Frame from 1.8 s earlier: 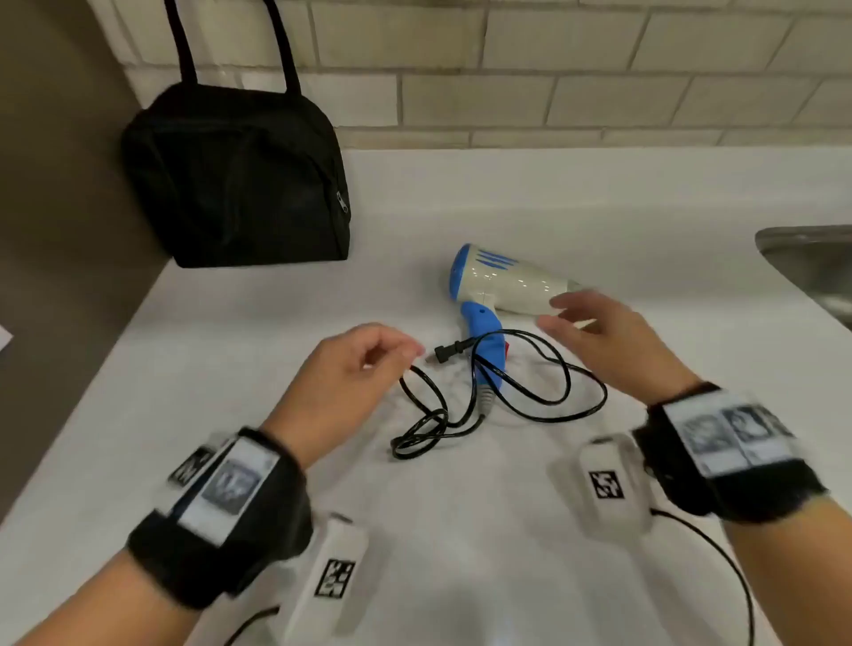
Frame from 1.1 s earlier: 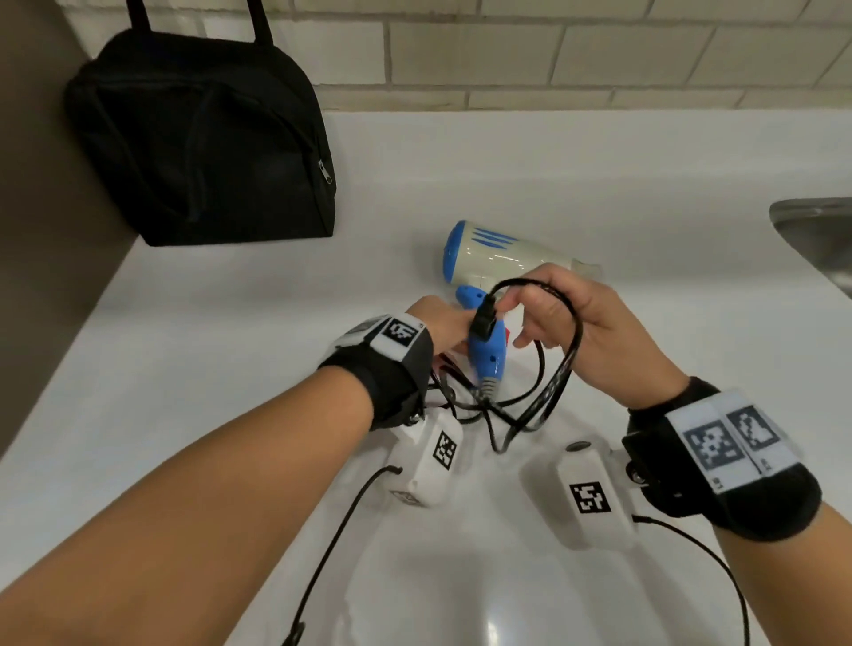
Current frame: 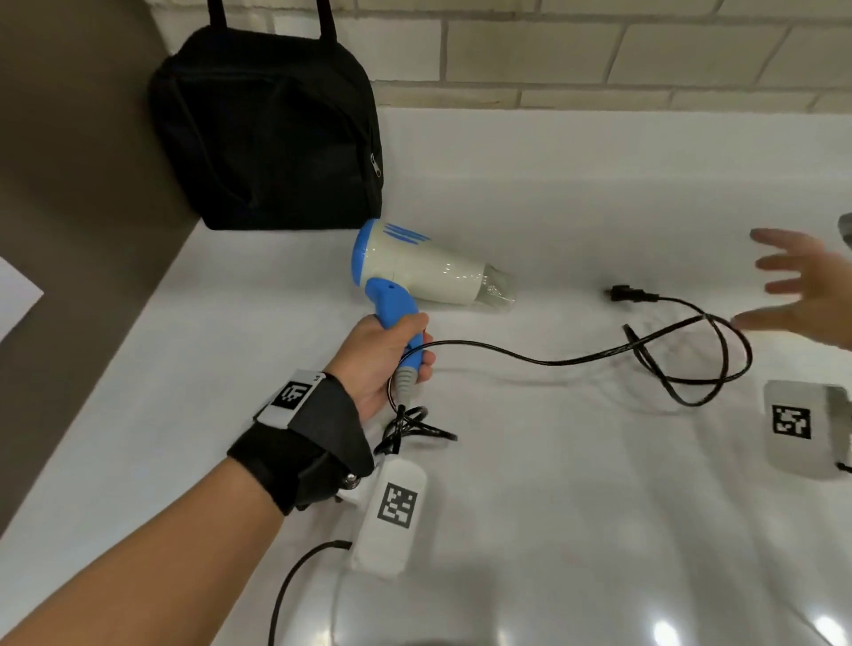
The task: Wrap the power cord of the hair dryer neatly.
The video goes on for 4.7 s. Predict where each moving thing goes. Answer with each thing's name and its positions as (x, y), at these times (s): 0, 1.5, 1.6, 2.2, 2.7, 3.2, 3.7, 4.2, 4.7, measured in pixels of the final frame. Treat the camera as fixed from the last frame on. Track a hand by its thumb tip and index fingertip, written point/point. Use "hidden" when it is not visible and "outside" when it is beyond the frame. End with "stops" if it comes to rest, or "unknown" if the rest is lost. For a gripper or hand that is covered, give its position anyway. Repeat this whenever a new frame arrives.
white and blue hair dryer: (410, 273) (365, 220) (365, 215) (323, 283) (334, 293) stops
black power cord: (599, 357) (485, 409) (524, 329) (561, 303) (541, 347) (506, 377) (452, 368) (470, 283) (508, 380)
left hand: (428, 313)/(426, 327) (389, 236)/(399, 252) (380, 240)/(392, 254) (357, 319)/(360, 332) (373, 343)/(365, 350) (464, 415)/(439, 399) (468, 390)/(482, 445) (465, 403)/(415, 456) (444, 362)/(403, 438)
right hand: (695, 329)/(725, 231) (494, 420)/(490, 451) (540, 352)/(529, 370) (610, 240)/(602, 248) (571, 333)/(572, 323) (533, 372)/(546, 378) (472, 416)/(458, 421) (492, 303)/(491, 310) (602, 344)/(596, 344)

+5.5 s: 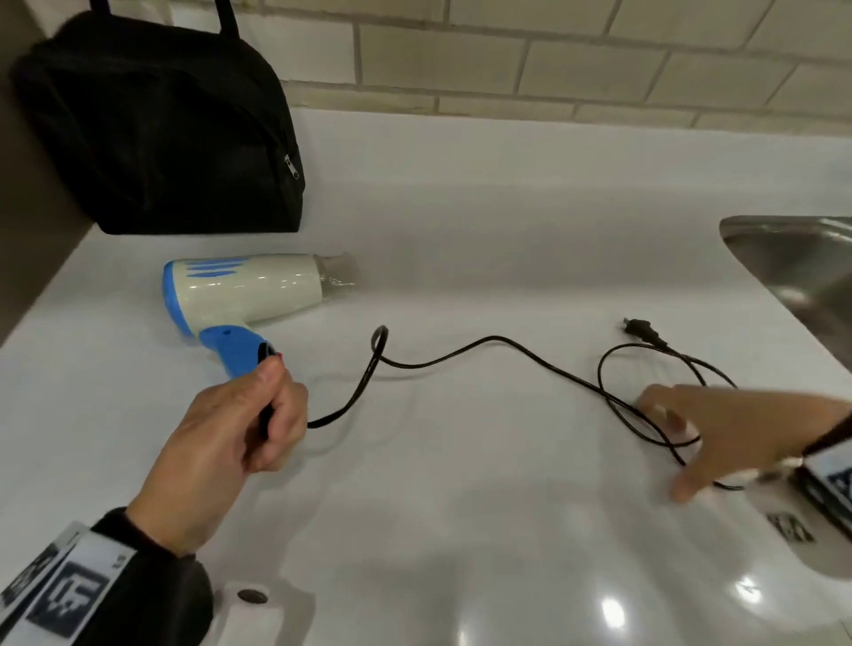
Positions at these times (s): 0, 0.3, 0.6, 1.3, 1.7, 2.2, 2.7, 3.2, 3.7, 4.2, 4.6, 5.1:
black power cord: (499, 340) (455, 310) (442, 279) (361, 374) (350, 294) (404, 331) (372, 463) (307, 354) (315, 373) (374, 377) (369, 387) (339, 371)
left hand: (284, 377)/(264, 445) (289, 371)/(267, 445) (289, 377)/(284, 452) (363, 393)/(342, 473) (257, 356)/(264, 403) (303, 360)/(319, 421) (276, 398)/(348, 406) (320, 347)/(356, 353) (300, 312)/(333, 355) (365, 359)/(363, 441) (347, 352)/(339, 435) (291, 303)/(306, 370)
right hand: (668, 497)/(641, 429) (613, 337)/(603, 336) (615, 280)/(584, 266) (337, 448)/(291, 355) (415, 328)/(432, 363) (468, 357)/(441, 296) (359, 426)/(392, 472) (367, 405)/(363, 428) (302, 447)/(320, 445) (368, 378)/(390, 355) (360, 375)/(356, 377) (321, 355)/(318, 340)

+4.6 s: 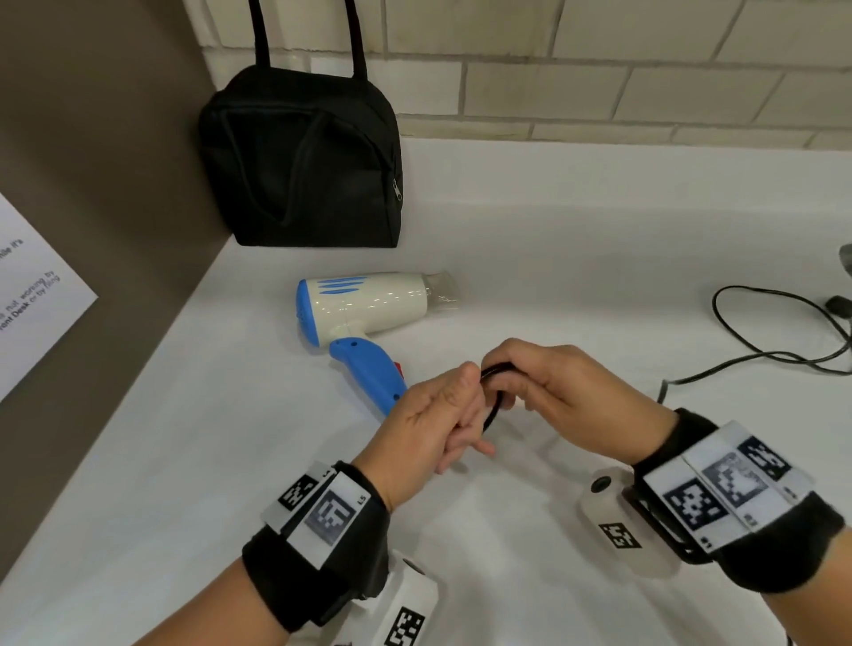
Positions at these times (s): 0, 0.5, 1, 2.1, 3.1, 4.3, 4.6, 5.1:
black power cord: (495, 389) (461, 373) (474, 369) (490, 409) (441, 320) (488, 388) (472, 396) (438, 347)
left hand: (483, 355)/(473, 429) (430, 309)/(440, 368) (467, 312)/(478, 358) (473, 337)/(447, 403) (473, 315)/(468, 366) (451, 314)/(438, 406) (428, 319)/(431, 374) (379, 290)/(392, 345)
right hand: (487, 378)/(472, 380) (447, 357)/(433, 345) (454, 412)/(460, 417) (476, 360)/(445, 355) (460, 402)/(487, 410) (463, 355)/(452, 365) (439, 332)/(431, 349) (490, 364)/(541, 394)

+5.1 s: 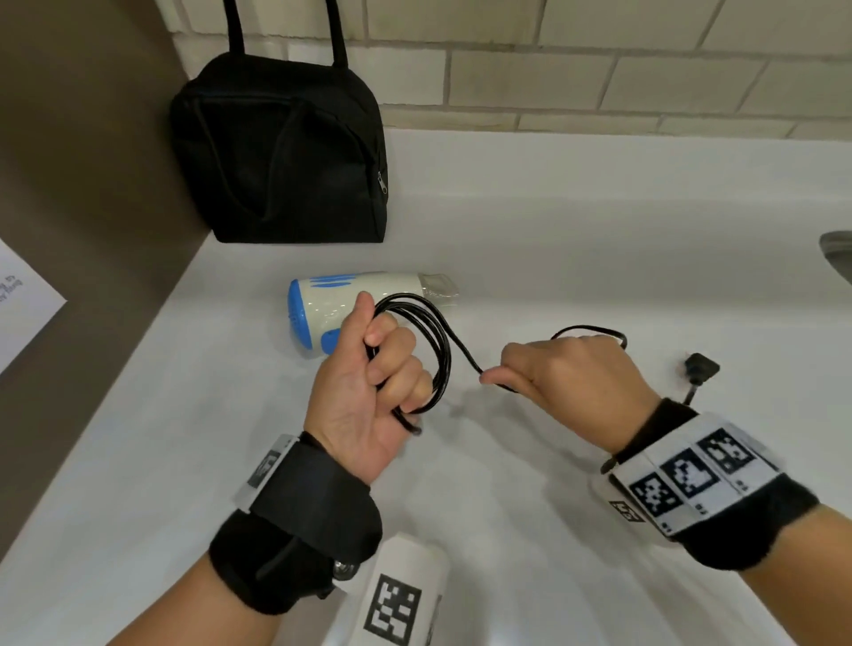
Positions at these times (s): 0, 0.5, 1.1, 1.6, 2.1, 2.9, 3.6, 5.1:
black power cord: (429, 346) (442, 323) (480, 384) (462, 391) (437, 371) (455, 337) (470, 372) (449, 364)
left hand: (366, 289)/(380, 346) (463, 324)/(466, 387) (469, 332)/(433, 417) (443, 322)/(414, 375) (389, 317)/(382, 374) (507, 349)/(483, 384) (492, 354)/(430, 408) (392, 286)/(391, 363)
right hand: (481, 362)/(534, 391) (429, 427)/(427, 418) (443, 391)/(460, 379) (437, 345)/(435, 338) (475, 350)/(475, 363) (458, 441)/(449, 452) (494, 271)/(474, 275) (475, 417)/(430, 395)

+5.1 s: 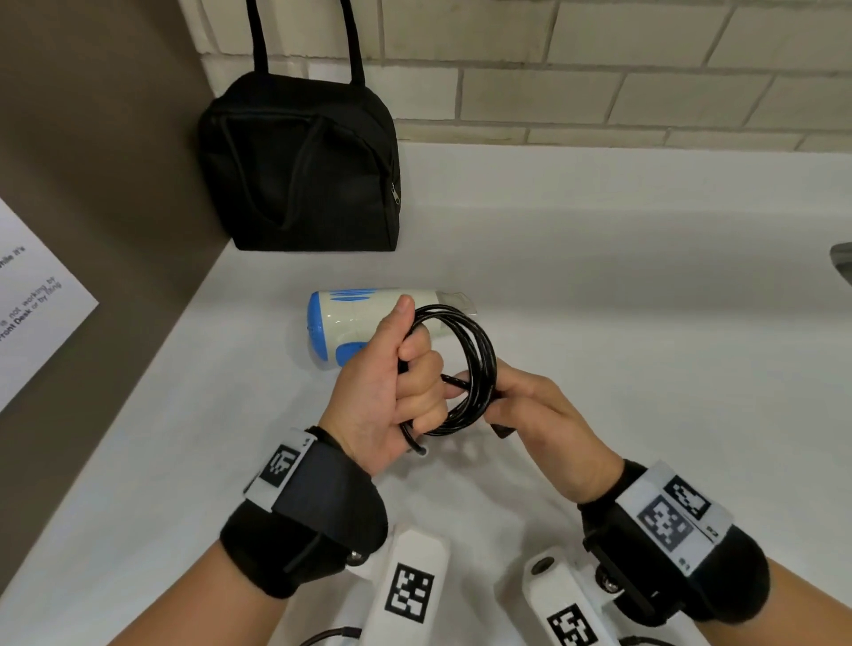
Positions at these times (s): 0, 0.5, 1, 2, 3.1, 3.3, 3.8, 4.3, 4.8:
black power cord: (461, 365) (481, 360) (482, 365) (440, 370) (444, 374) (446, 368) (470, 387) (469, 391) (465, 381)
left hand: (406, 291)/(406, 363) (442, 293)/(434, 362) (469, 319)/(478, 346) (433, 334)/(419, 369) (443, 340)/(422, 368) (443, 333)/(422, 363) (434, 327)/(437, 387) (472, 338)/(444, 374) (461, 323)/(457, 355)
right hand: (485, 416)/(442, 396) (463, 367)/(464, 391) (518, 354)/(491, 381) (462, 357)/(453, 383) (473, 379)/(462, 347) (471, 405)/(443, 373) (511, 311)/(491, 290) (444, 343)/(426, 352) (469, 370)/(441, 372)

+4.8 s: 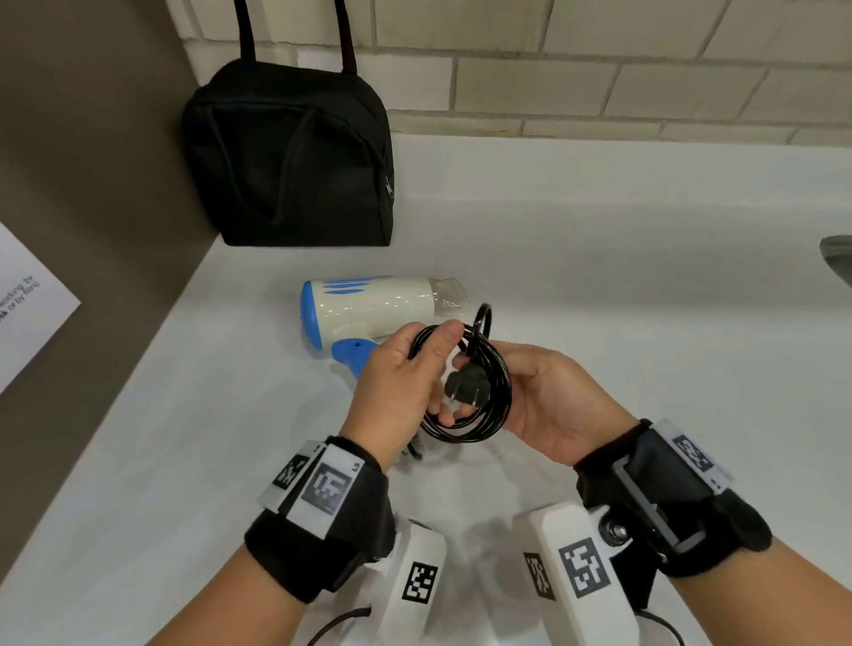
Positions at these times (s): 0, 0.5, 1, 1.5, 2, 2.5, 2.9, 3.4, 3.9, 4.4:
black power cord: (466, 380) (452, 378) (453, 364) (468, 376) (476, 382) (490, 372) (476, 390) (466, 378) (449, 382) (457, 390)
left hand: (462, 321)/(458, 354) (443, 315)/(446, 341) (440, 309)/(451, 324) (482, 350)/(471, 307) (455, 344)/(475, 327) (496, 351)/(506, 332) (494, 366)/(499, 345) (477, 338)/(479, 320) (450, 356)/(440, 324) (450, 341)/(440, 303)
right hand: (470, 368)/(441, 371) (480, 357)/(456, 359) (459, 403)/(434, 369) (511, 341)/(502, 329) (473, 371)/(457, 355) (560, 180)/(536, 208) (453, 329)/(444, 347) (454, 375)/(455, 371) (455, 357)/(439, 368) (475, 362)/(450, 385)

